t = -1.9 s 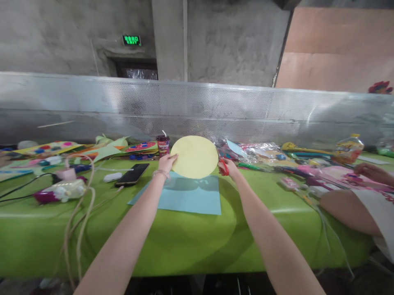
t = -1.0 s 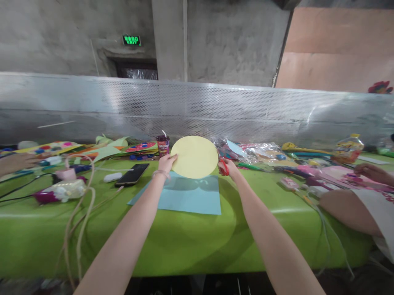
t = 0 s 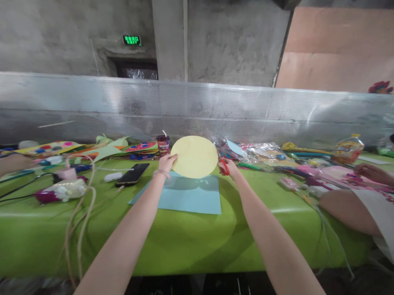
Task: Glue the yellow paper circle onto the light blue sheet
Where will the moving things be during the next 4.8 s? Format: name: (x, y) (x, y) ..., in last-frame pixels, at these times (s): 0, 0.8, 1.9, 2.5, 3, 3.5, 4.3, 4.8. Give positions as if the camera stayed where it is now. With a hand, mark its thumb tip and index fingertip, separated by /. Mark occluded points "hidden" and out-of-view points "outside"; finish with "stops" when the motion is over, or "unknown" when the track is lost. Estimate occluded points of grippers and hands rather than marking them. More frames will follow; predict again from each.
yellow paper circle: (194, 157) (195, 157) (194, 153) (194, 153) (194, 153) (193, 153) (190, 167) (190, 168)

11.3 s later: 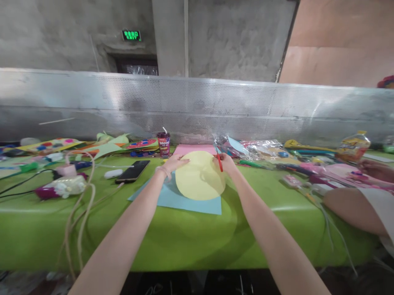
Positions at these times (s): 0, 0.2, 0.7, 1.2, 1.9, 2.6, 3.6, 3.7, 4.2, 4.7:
yellow paper circle: (201, 175) (202, 167) (194, 163) (196, 167) (197, 163) (196, 164) (195, 166) stops
red-handled scissors: (219, 161) (223, 157) (223, 158) (227, 166) stops
left hand: (192, 161)/(192, 159) (190, 159)/(189, 160) (180, 151)/(179, 152) (185, 152)/(184, 153) (183, 151)/(182, 152) (183, 152)/(183, 153) stops
right hand: (214, 156)/(213, 157) (218, 153)/(218, 153) (218, 154)/(217, 156) (219, 163)/(218, 164) stops

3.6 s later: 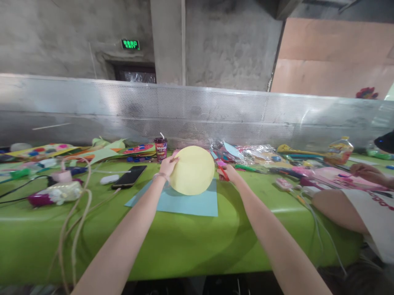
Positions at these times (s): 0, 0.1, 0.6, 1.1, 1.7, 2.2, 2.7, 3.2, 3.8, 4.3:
yellow paper circle: (191, 170) (191, 170) (192, 172) (192, 172) (198, 177) (194, 165) stops
left hand: (179, 158)/(178, 159) (179, 158)/(179, 159) (180, 158)/(179, 159) (181, 159)/(180, 161) (188, 164)/(188, 166) (179, 157)/(179, 159) stops

